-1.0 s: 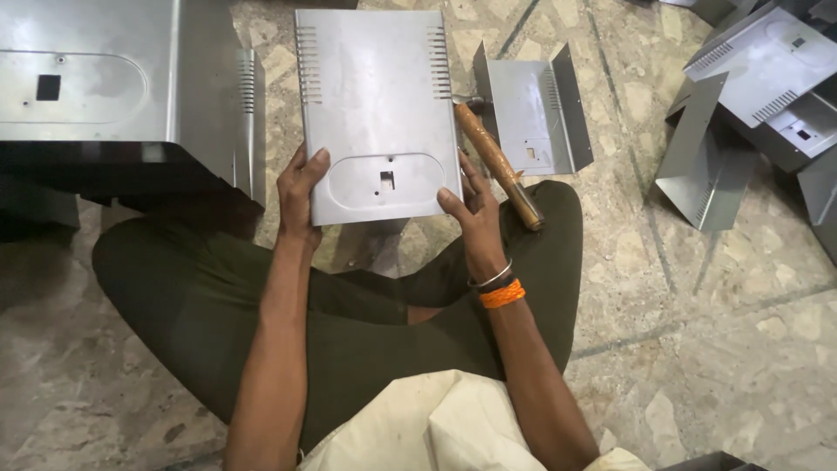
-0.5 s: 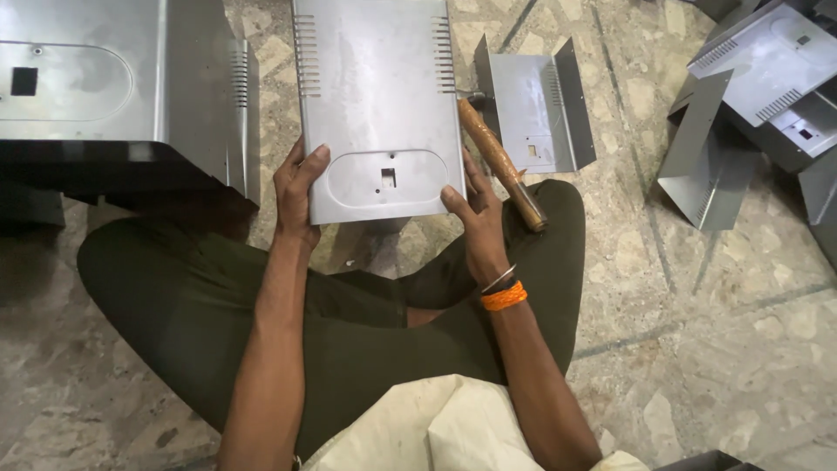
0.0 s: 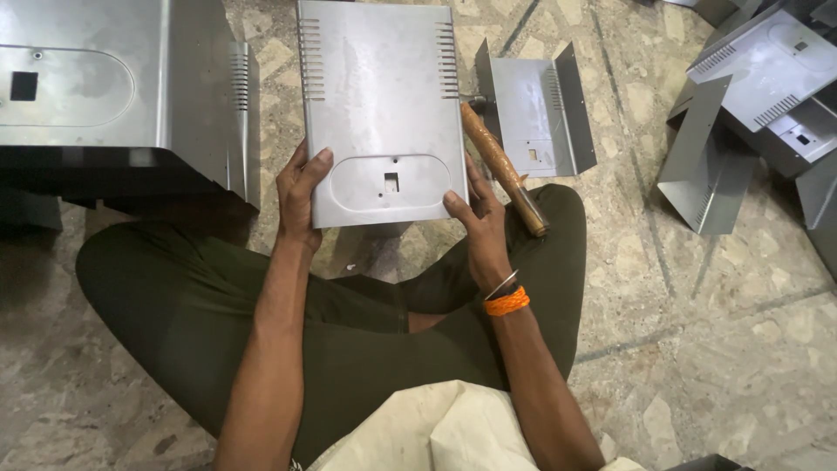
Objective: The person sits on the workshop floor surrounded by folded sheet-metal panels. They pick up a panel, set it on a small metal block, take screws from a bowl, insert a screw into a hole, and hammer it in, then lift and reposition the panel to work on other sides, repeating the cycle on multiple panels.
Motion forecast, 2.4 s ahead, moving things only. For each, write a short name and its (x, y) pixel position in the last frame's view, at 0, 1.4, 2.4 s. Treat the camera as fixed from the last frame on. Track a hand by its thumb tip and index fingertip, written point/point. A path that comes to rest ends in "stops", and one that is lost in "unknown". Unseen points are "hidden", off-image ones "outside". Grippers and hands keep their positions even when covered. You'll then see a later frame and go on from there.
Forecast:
right hand: (446, 197)/(465, 158) (448, 189)/(460, 149) (489, 163)/(510, 141)

